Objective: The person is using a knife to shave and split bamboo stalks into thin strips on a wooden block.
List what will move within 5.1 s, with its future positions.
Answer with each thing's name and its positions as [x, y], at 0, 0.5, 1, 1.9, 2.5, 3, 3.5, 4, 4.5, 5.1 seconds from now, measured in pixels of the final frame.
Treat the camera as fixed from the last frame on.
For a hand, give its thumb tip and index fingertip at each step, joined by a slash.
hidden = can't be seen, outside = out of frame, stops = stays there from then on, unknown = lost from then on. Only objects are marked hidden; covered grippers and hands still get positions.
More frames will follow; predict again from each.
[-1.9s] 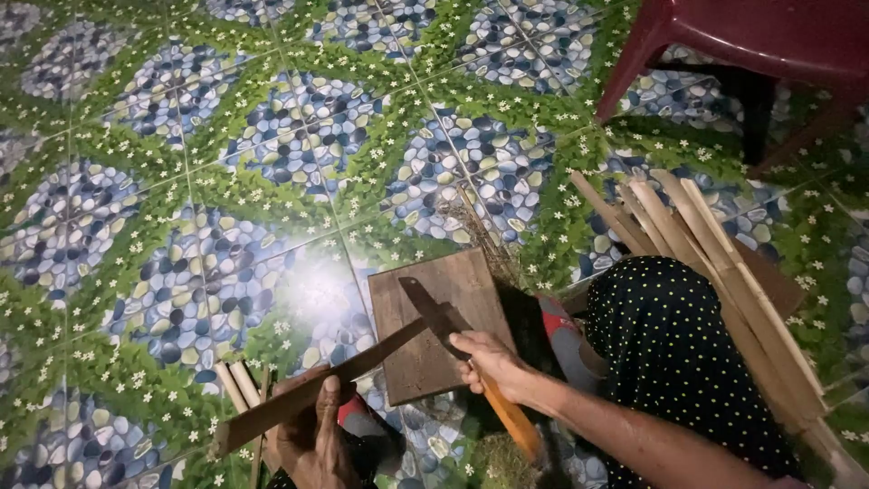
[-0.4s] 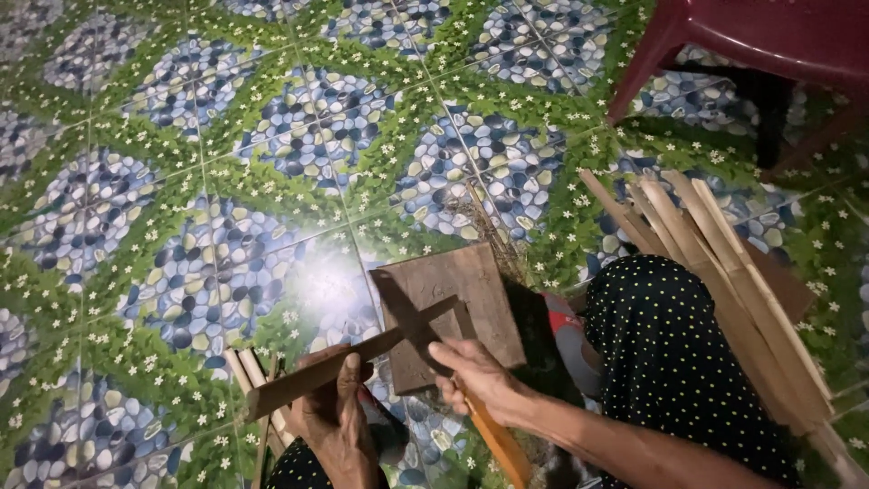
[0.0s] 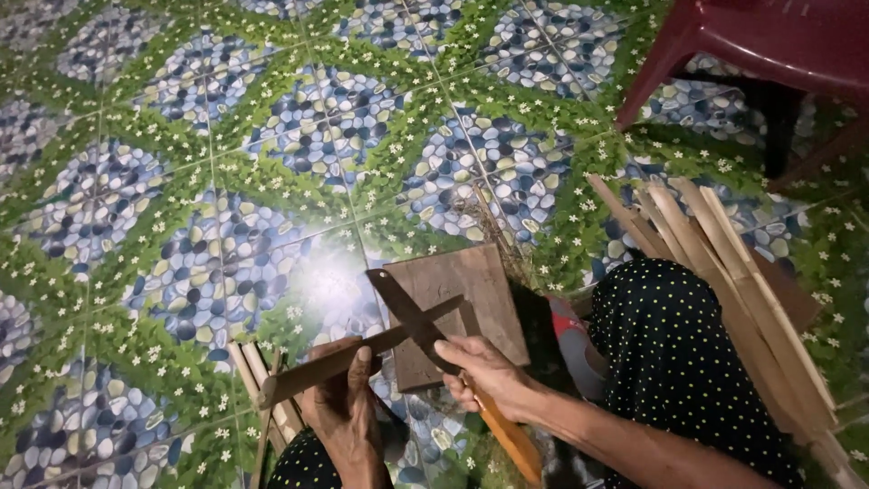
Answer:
knife with orange handle: [449, 364] [462, 361] [466, 353] [446, 364] [485, 346] [445, 364] [476, 350] [460, 365] [484, 350] [434, 376]
left hand: [364, 349]/[362, 344] [375, 350]/[374, 355] [373, 346]/[374, 351] [373, 346]/[370, 345] [360, 351]/[354, 340] [352, 350]/[342, 340] [354, 363]/[331, 344] [350, 358]/[331, 349] [344, 358]/[321, 351] [346, 354]/[324, 353]
right hand: [435, 349]/[427, 355] [443, 340]/[450, 359] [446, 331]/[453, 346] [430, 349]/[433, 366] [472, 324]/[477, 337] [431, 352]/[436, 366] [464, 329]/[465, 343] [446, 343]/[442, 355] [473, 329]/[474, 343] [422, 361]/[419, 373]

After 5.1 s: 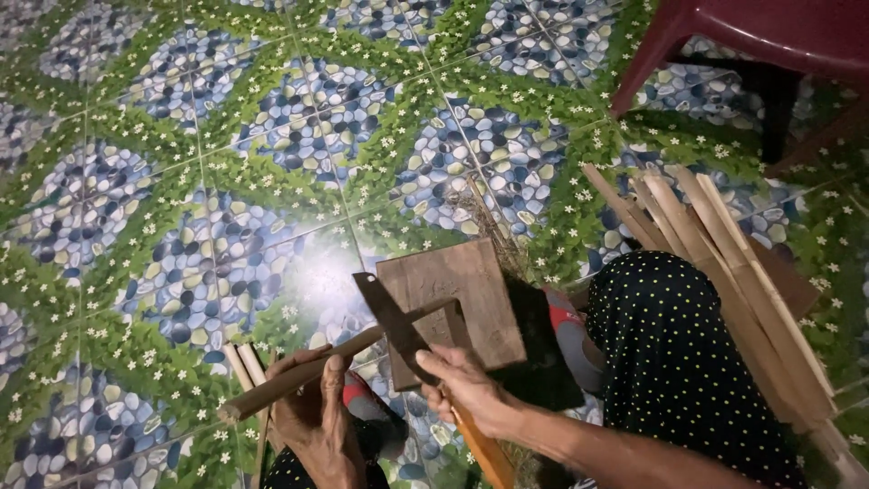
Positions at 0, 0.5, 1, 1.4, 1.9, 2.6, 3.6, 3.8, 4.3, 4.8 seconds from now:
knife with orange handle: [429, 375] [429, 374] [440, 365] [441, 370] [431, 373] [488, 350] [467, 361] [457, 371] [440, 386] [452, 375]
split bamboo piece: [346, 352] [346, 352] [346, 350] [345, 349] [345, 349] [359, 351] stops
left hand: [336, 358]/[314, 357] [338, 359]/[318, 356] [336, 356]/[318, 356] [334, 352]/[316, 356] [333, 353]/[320, 357] [340, 353]/[347, 350] [337, 399]/[336, 354] [337, 400]/[343, 359] [344, 357]/[325, 344] [350, 355]/[342, 345]
right hand: [417, 359]/[414, 372] [418, 357]/[408, 357] [425, 348]/[424, 360] [427, 350]/[424, 365] [415, 355]/[405, 351] [470, 329]/[470, 331] [451, 338]/[455, 353] [439, 350]/[437, 353] [423, 369]/[427, 383] [432, 355]/[427, 351]

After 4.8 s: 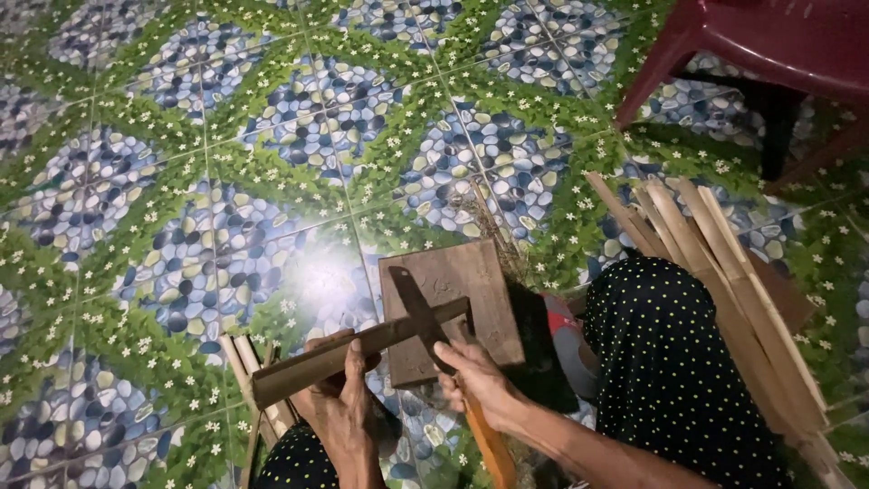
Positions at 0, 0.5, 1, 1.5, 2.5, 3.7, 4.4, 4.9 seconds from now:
knife with orange handle: [451, 369] [436, 371] [440, 371] [446, 353] [443, 341] [447, 337] [464, 325] [469, 336]
split bamboo piece: [367, 344] [366, 342] [370, 341] [377, 333] [390, 334] [396, 332] stops
left hand: [353, 343]/[345, 333] [353, 340]/[345, 333] [355, 339]/[352, 336] [364, 348]/[343, 326] [387, 341]/[372, 328] [385, 346]/[356, 330] [391, 346]/[362, 331] [393, 345]/[364, 327]
right hand: [432, 349]/[427, 345] [420, 353]/[418, 363] [425, 350]/[425, 347] [436, 354]/[431, 350] [455, 359]/[446, 355] [460, 347]/[451, 344] [464, 335]/[447, 325] [458, 340]/[447, 348]

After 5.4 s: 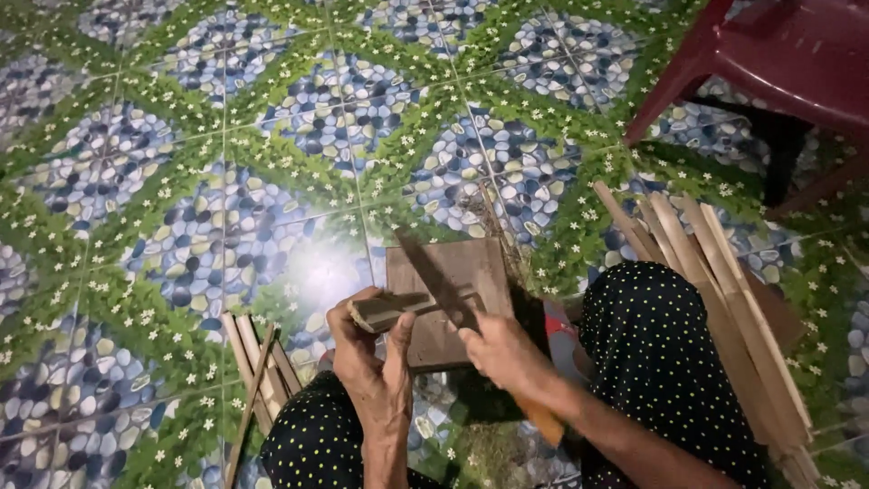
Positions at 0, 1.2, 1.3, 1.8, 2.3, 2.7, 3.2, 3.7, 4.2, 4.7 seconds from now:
knife with orange handle: [470, 326] [478, 319] [492, 306] [484, 329] [469, 327] [453, 324] [444, 319] [444, 315] [441, 314] [452, 318]
split bamboo piece: [407, 304] [407, 305] [408, 305] [407, 304] [411, 302] [383, 303] [377, 303] [378, 302] [387, 301] [389, 301]
left hand: [405, 316]/[377, 298] [407, 312]/[386, 299] [410, 312]/[389, 297] [410, 310]/[389, 294] [407, 312]/[384, 299] [380, 311]/[350, 297] [369, 314]/[341, 304] [380, 311]/[353, 298] [384, 310]/[358, 302] [387, 310]/[365, 299]
right hand: [463, 334]/[455, 331] [475, 322]/[458, 319] [484, 314]/[480, 314] [468, 326]/[453, 320] [466, 352]/[465, 294] [465, 347]/[452, 323] [440, 341]/[440, 327] [433, 332]/[444, 340] [445, 339]/[444, 344] [463, 333]/[457, 327]

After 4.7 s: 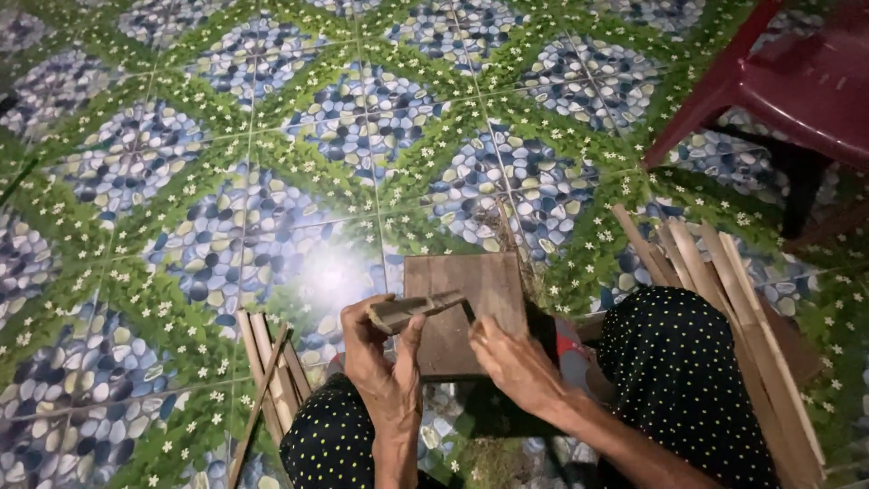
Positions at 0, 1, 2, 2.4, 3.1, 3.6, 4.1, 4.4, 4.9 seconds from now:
knife with orange handle: [468, 329] [476, 329] [448, 354] [468, 351] [466, 305] [463, 307] [471, 303] [466, 304] [472, 300]
left hand: [414, 316]/[392, 304] [365, 314]/[351, 309] [376, 317]/[356, 313] [377, 319]/[355, 314] [416, 325]/[401, 314] stops
right hand: [479, 344]/[473, 338] [474, 329]/[483, 301] [436, 340]/[438, 358] [453, 332]/[450, 345] [448, 319]/[450, 294] [449, 313]/[471, 322] [451, 304]/[453, 307] [447, 312]/[455, 293] [455, 303]/[453, 302]

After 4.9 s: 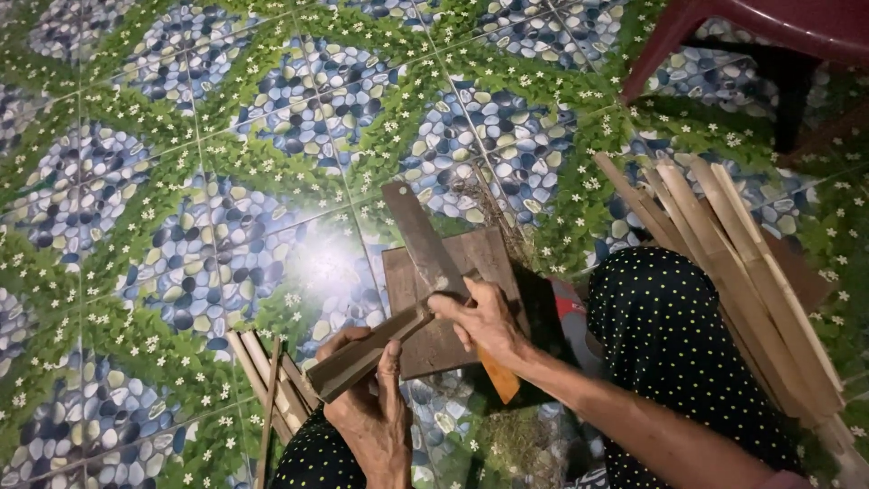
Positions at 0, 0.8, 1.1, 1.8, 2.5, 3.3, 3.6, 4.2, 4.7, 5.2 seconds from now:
knife with orange handle: [454, 295] [463, 304] [471, 339] [453, 363] [463, 354] [493, 331] [466, 348] [474, 332] [502, 292] [498, 287]
split bamboo piece: [396, 329] [391, 330] [386, 327] [385, 328] [385, 328] [370, 333] [377, 330] [393, 320] [486, 308] [468, 292]
left hand: [389, 344]/[368, 335] [382, 341]/[362, 333] [365, 351]/[344, 334] [368, 345]/[351, 338] [366, 346]/[345, 335] [348, 346]/[329, 335] [348, 347]/[333, 338] [376, 343]/[358, 328] [567, 379]/[541, 344] [444, 327]/[433, 307]
right hand: [435, 304]/[435, 299] [443, 306]/[461, 274] [454, 319]/[454, 336] [435, 343]/[442, 362] [446, 329]/[448, 349] [477, 307]/[480, 325] [449, 331]/[454, 351] [458, 321]/[451, 335] [485, 285]/[481, 300] [475, 294]/[471, 288]

